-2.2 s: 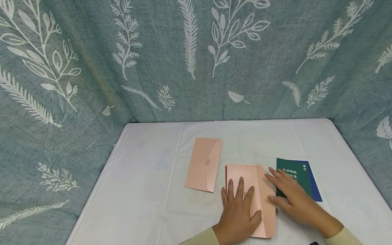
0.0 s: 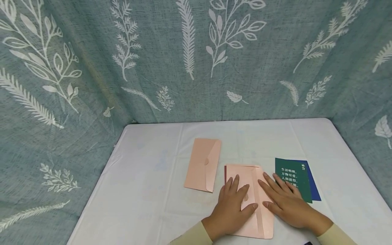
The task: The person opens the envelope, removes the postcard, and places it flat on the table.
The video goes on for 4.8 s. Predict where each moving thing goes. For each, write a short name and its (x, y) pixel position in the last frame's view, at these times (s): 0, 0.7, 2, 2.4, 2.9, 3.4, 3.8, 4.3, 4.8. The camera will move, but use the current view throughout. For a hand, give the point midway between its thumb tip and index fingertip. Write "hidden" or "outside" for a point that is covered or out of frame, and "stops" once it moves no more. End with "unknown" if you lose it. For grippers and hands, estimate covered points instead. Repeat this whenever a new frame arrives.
pink envelope: (203, 165) (203, 165) (203, 165) (203, 165) (203, 165) (206, 164) (208, 164) (214, 164) (217, 164)
left hand: (243, 191) (220, 167) (181, 150) (172, 151) (169, 153) (173, 154) (178, 154) (189, 156) (189, 155)

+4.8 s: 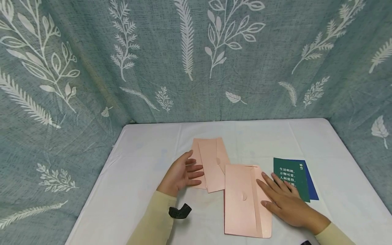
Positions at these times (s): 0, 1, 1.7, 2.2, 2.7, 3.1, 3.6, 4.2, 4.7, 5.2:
pink envelope: (216, 164) (219, 164) (218, 162) (210, 157) (199, 151) (208, 154) (215, 160) (225, 171) (234, 186) (237, 194)
left hand: (188, 155) (199, 159) (199, 160) (190, 156) (180, 152) (187, 155) (194, 160) (204, 169) (211, 179) (214, 186)

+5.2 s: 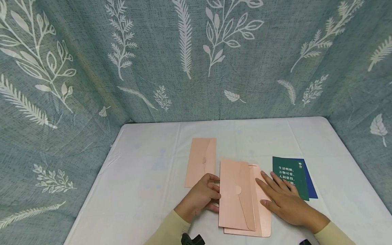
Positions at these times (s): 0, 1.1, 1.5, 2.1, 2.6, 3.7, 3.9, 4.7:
left hand: (213, 186) (218, 172) (225, 187) (227, 198) unknown

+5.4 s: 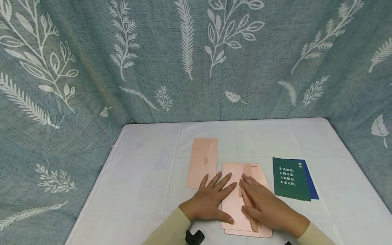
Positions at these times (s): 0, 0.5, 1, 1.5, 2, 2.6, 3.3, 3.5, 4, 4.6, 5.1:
right hand: (232, 191) (231, 191) (234, 190) (241, 189) (247, 184) (250, 188) stops

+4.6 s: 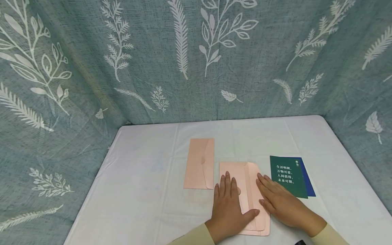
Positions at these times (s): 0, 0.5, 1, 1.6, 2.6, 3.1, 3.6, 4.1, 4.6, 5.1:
left hand: (236, 190) (237, 189) (243, 194) stops
right hand: (248, 187) (248, 186) (248, 187) (248, 185) (240, 181) (239, 179) (238, 181) (238, 187) stops

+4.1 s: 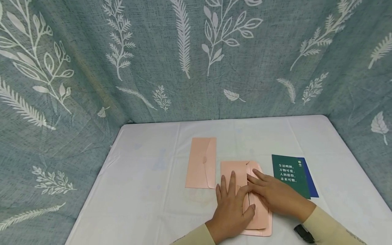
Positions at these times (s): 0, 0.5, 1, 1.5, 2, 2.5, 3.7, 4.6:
green postcard with white text: hidden hidden (249, 193) (249, 191) (250, 190) (251, 190) (255, 190) (257, 190)
right hand: (240, 187) (240, 189) (239, 188) (241, 187) (243, 187) (244, 188) (250, 185) (253, 183)

